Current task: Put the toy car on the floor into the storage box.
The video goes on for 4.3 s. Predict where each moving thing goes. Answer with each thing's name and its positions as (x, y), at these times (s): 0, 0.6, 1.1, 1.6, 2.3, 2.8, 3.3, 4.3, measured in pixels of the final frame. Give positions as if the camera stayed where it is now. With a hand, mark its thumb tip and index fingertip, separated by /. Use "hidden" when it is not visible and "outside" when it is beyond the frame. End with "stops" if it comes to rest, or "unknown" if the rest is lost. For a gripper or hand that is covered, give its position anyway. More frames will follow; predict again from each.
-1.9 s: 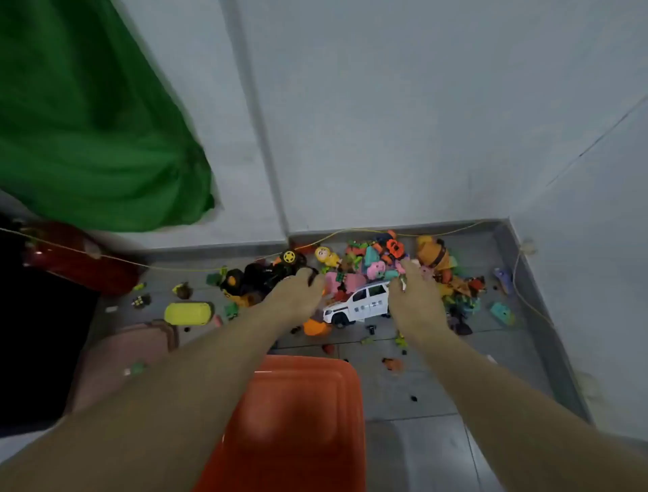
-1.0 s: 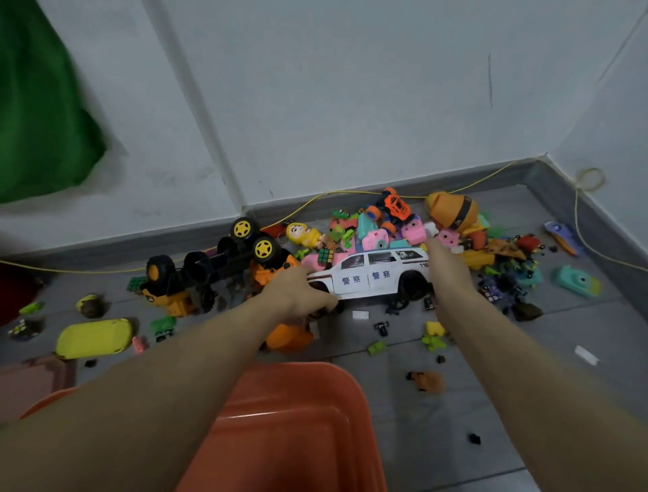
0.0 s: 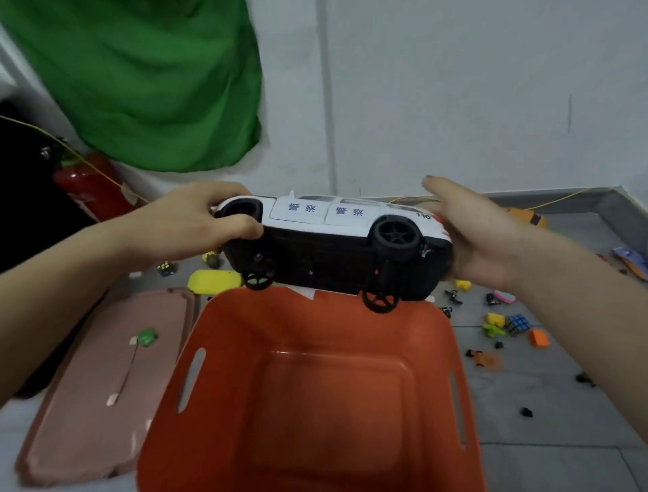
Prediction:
white toy police car: (332, 243) (336, 229) (305, 302) (321, 368) (329, 371) (321, 369) stops
black and yellow toy truck: (293, 251) (293, 251) (293, 251) (293, 251) (293, 251) (308, 250) (311, 251) (329, 210)
left hand: (261, 225)/(265, 218) (251, 187)/(282, 196) (233, 311)/(251, 257) (267, 382)/(269, 345) (288, 349)/(277, 335) (313, 261)/(309, 234) (317, 244)/(312, 244) (335, 170)/(334, 161)
right hand: (423, 181)/(395, 222) (411, 177)/(411, 185) (370, 368)/(353, 240) (368, 409)/(317, 334) (341, 352)/(329, 328) (358, 260)/(351, 248) (354, 262)/(352, 251) (345, 190)/(371, 168)

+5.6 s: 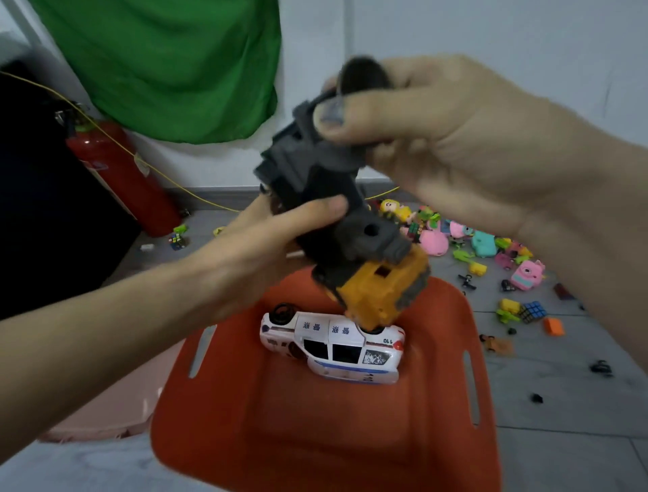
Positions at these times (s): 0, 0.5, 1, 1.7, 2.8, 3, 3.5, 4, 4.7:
orange toy excavator with black wheels: (366, 225) (366, 225) (366, 225) (366, 225) (364, 227) (362, 208) (364, 146) (402, 149) (361, 253)

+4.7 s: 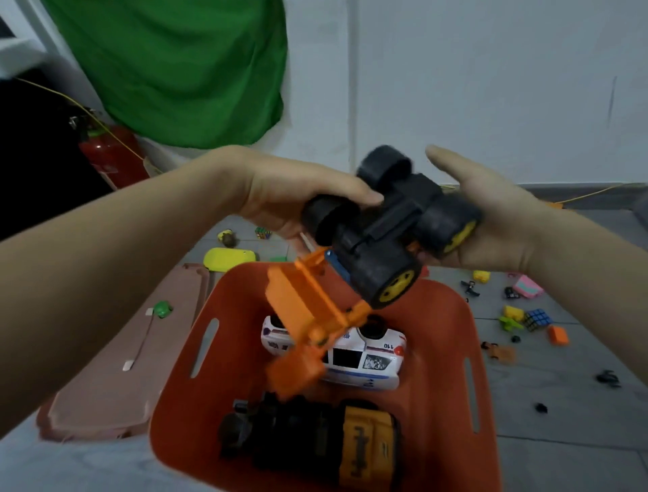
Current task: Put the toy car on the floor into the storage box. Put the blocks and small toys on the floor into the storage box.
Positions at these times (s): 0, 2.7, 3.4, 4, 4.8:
orange toy excavator with black wheels: (359, 254) (305, 389) (320, 383) stops
left hand: (387, 226)/(383, 244) (292, 346)/(282, 323) (444, 252)/(441, 253) (524, 345)/(514, 294) (511, 239)/(506, 206)
right hand: (429, 149)/(382, 200) (332, 333)/(339, 361) (467, 240)/(462, 248) (565, 323)/(581, 306) (514, 231)/(541, 204)

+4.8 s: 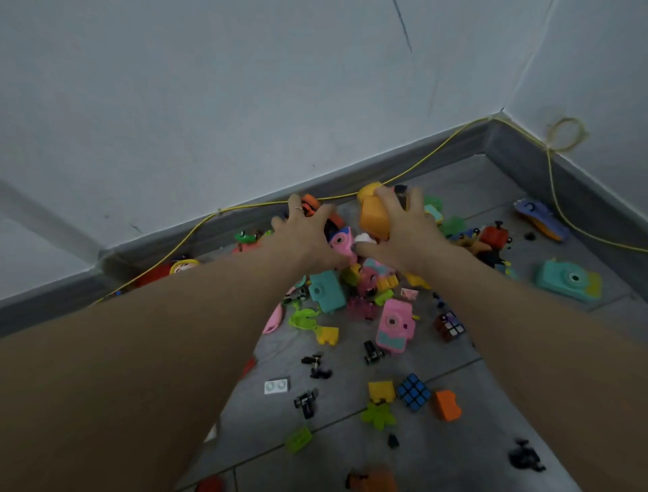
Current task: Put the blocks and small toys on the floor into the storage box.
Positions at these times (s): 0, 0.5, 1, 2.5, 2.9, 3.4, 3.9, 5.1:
orange stunt car with blue hubs: (318, 213) (299, 242) (251, 264) outside stops
yellow mixer drum with black stripe: (380, 215) (362, 256) (369, 268) outside stops
pink toy camera: (396, 326) (396, 326) (396, 326) (396, 326) (396, 326) (396, 326) (415, 423) (454, 414)
pink toy camera: (367, 363) (367, 363) (367, 363) (367, 363) (348, 374) (321, 390) (355, 395) (367, 382)
small blue-faced puzzle cube: (413, 392) (413, 392) (413, 392) (413, 392) (413, 392) (413, 392) (431, 461) hidden
green leaf-shaped piece: (379, 415) (379, 415) (379, 415) (379, 415) (379, 415) (379, 415) (379, 415) (401, 436)
yellow block: (381, 391) (381, 391) (381, 391) (381, 391) (381, 391) (381, 391) (381, 391) (380, 410)
left hand: (351, 261)/(334, 207) (319, 307)/(298, 240) (251, 317)/(232, 281) outside outside/(335, 445) outside/(332, 423) outside/(367, 413) (401, 476)/(394, 416)
right hand: (354, 245)/(376, 190) (348, 280)/(369, 229) (329, 293)/(377, 248) outside (433, 473)/(454, 392) outside/(404, 401) (412, 464)/(406, 395) (444, 459)/(442, 418)

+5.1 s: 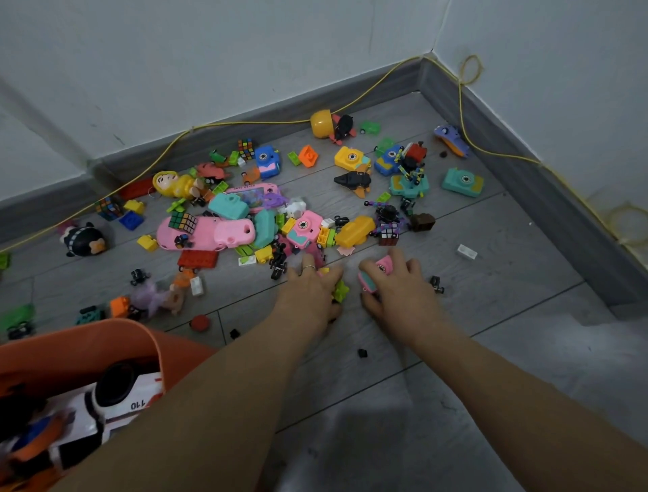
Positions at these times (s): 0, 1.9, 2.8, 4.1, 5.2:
pink toy camera: (377, 273) (120, 432) stops
pink toy camera: (322, 276) (144, 462) stops
yellow toy camera: (355, 231) (355, 231) (355, 231) (366, 229) (378, 230)
green leaf-shaped piece: (340, 291) outside hidden hidden hidden
dark brown block: (422, 222) (422, 222) (422, 222) (422, 222) (408, 225)
left hand: (336, 305)/(334, 272) (234, 297)/(238, 289) (329, 331)/(328, 297) (375, 249)/(353, 221) (409, 247)/(377, 221)
right hand: (364, 290)/(364, 266) (342, 296)/(345, 279) (378, 311)/(381, 312) (453, 247)/(460, 250) (394, 211)/(395, 222)

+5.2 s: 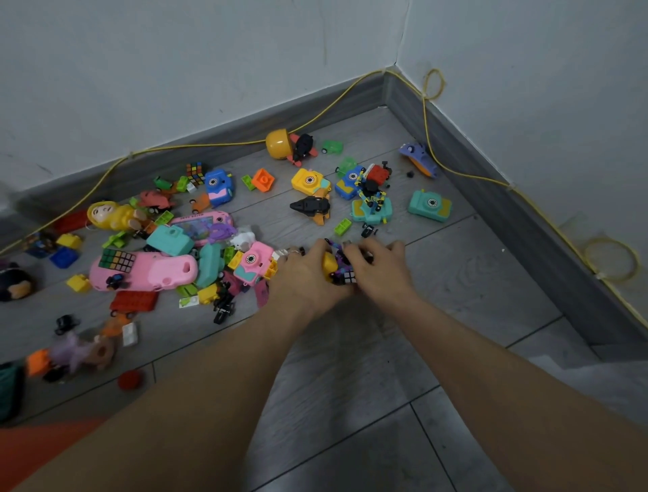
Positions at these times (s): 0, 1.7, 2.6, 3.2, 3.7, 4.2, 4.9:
pink toy camera: (254, 262) hidden (254, 257) (263, 253) (274, 245) (281, 255) (277, 247)
yellow toy camera: (330, 264) outside hidden hidden hidden hidden hidden
white flat brick: (358, 260) (358, 260) (358, 260) (358, 260) hidden hidden (352, 242)
left hand: (363, 284)/(331, 252) outside (274, 310)/(262, 275) (255, 268)/(244, 252) (298, 276)/(258, 224) (291, 273)/(275, 236) (281, 264)/(271, 234)
right hand: (347, 243)/(351, 253) (90, 280)/(91, 302) (375, 274)/(383, 274) (363, 257)/(371, 242) (323, 256)/(336, 239) (327, 257)/(338, 251) (342, 232)/(342, 236)

